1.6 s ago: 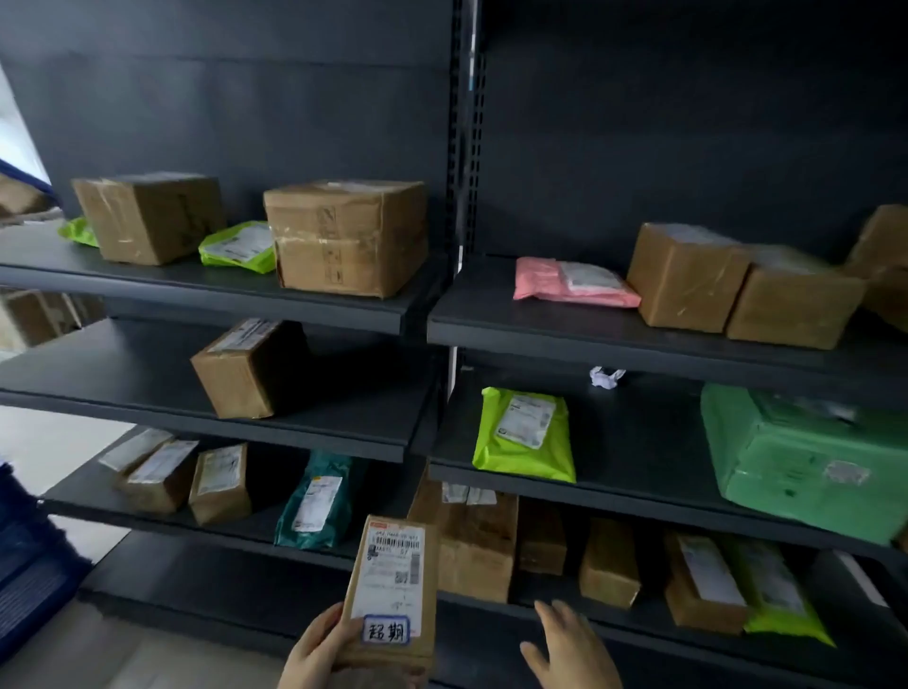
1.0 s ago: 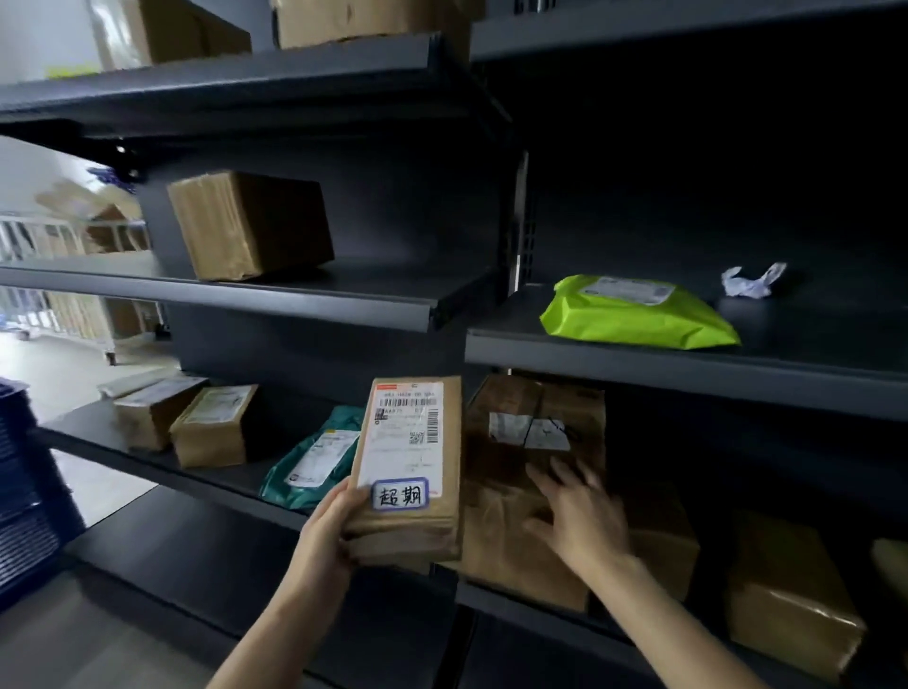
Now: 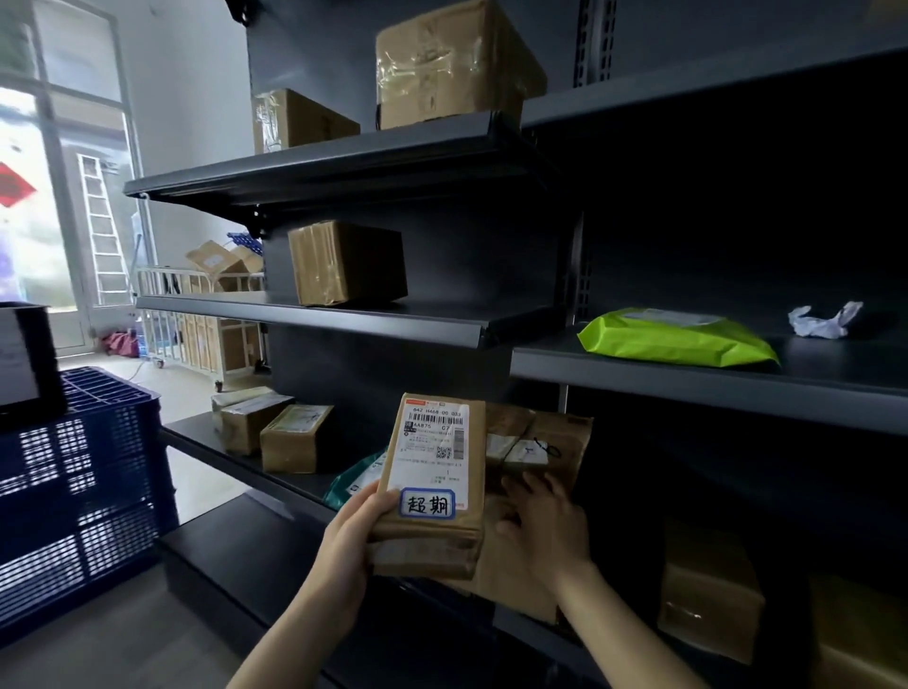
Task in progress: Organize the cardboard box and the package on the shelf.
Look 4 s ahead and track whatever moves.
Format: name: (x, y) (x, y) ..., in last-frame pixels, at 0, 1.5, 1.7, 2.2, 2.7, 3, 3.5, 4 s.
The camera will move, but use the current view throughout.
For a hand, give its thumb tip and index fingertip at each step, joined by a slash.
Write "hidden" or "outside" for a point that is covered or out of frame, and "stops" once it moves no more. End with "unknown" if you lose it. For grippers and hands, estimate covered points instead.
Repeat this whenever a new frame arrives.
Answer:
cardboard box with blue-bordered sticker: (431, 483) (635, 601) (632, 604) (646, 608) (646, 610) (656, 602) (659, 583) (486, 333)
large taped cardboard box: (519, 504) (477, 486) stops
small cardboard box with red-bordered sticker: (709, 594) (753, 631) (746, 617) (758, 657) (767, 652) (777, 650) (821, 652) (668, 390)
left hand: (404, 496)/(416, 486) (606, 597)/(603, 590) (604, 600)/(601, 594) (617, 606)/(625, 606) (615, 611)/(627, 606) (624, 621)/(631, 597) (601, 588)/(605, 606) (406, 333)/(420, 362)
right hand: (500, 511)/(503, 466) (823, 631)/(833, 625) (704, 610)/(741, 572) (821, 665)/(803, 646) outside/(801, 649) outside/(823, 652) (907, 653)/(899, 624) (775, 340)/(757, 332)

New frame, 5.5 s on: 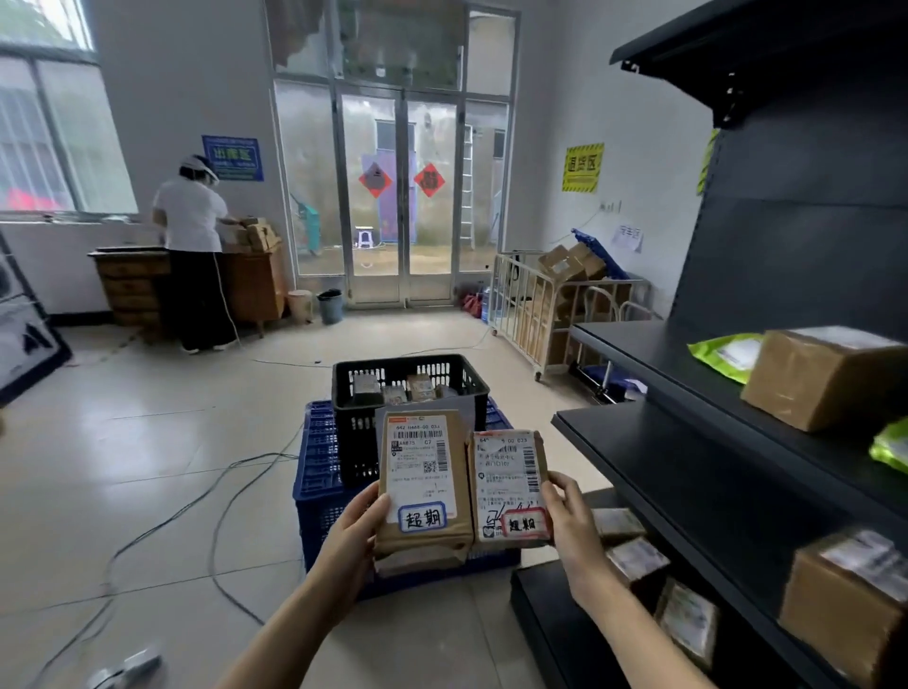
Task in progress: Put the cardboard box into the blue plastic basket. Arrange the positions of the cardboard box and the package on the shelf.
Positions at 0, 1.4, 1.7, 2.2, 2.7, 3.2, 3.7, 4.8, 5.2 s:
cardboard box with blue-bordered sticker: (423, 486) (395, 361) (402, 363) (399, 374) (391, 385) (393, 377) (393, 358) hidden hidden
small cardboard box with red-bordered sticker: (509, 487) (424, 335) (431, 337) (439, 353) (436, 358) (437, 350) (433, 332) (444, 346) hidden
left hand: (389, 500)/(394, 481) (384, 361)/(381, 365) (392, 363)/(385, 366) (394, 376)/(383, 377) (381, 385)/(379, 387) (386, 375)/(376, 373) (399, 362)/(388, 354) (544, 423)/(553, 405) (613, 519)/(634, 485)
right hand: (541, 486)/(533, 481) (437, 355)/(442, 351) (443, 359)/(448, 356) (451, 372)/(456, 373) (448, 378)/(450, 378) (447, 368)/(456, 365) (441, 358)/(453, 351) (578, 445)/(609, 432) (664, 569)/(722, 560)

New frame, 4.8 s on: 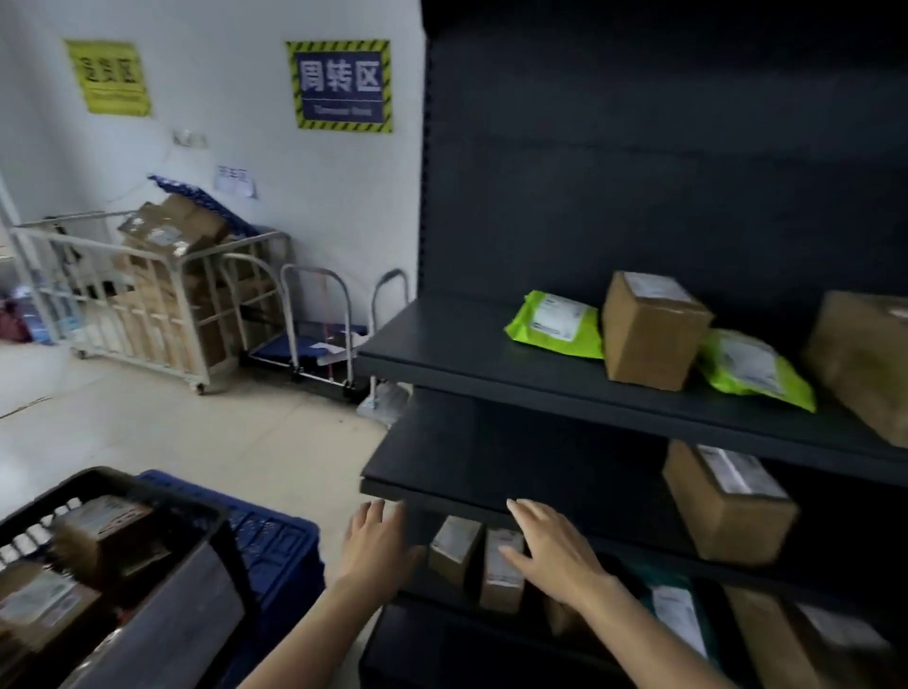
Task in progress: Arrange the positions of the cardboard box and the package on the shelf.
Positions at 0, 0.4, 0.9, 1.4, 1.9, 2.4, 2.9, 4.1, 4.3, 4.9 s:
left hand: (422, 537)/(403, 494) (666, 639)/(626, 560) outside outside outside outside outside outside outside outside
right hand: (498, 540)/(506, 489) (776, 665)/(775, 593) outside outside outside outside outside outside outside outside

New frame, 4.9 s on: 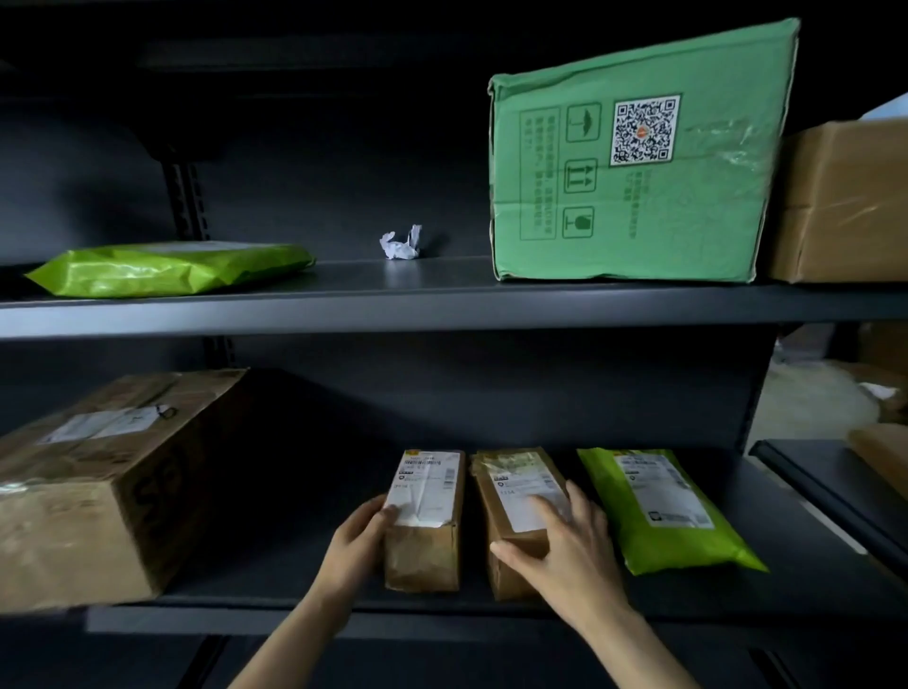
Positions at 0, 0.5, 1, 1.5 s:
narrow taped cardboard box: (424, 517) (375, 494) (332, 503) (336, 504)
cardboard box with white and yellowish label: (522, 517) (460, 498) (415, 505) (419, 502)
left hand: (392, 508)/(402, 501) (340, 521)/(350, 487) (304, 499)/(305, 477) (461, 507)/(446, 493)
right hand: (492, 539)/(523, 490) (468, 534)/(498, 492) (432, 514)/(458, 484) (586, 510)/(608, 475)

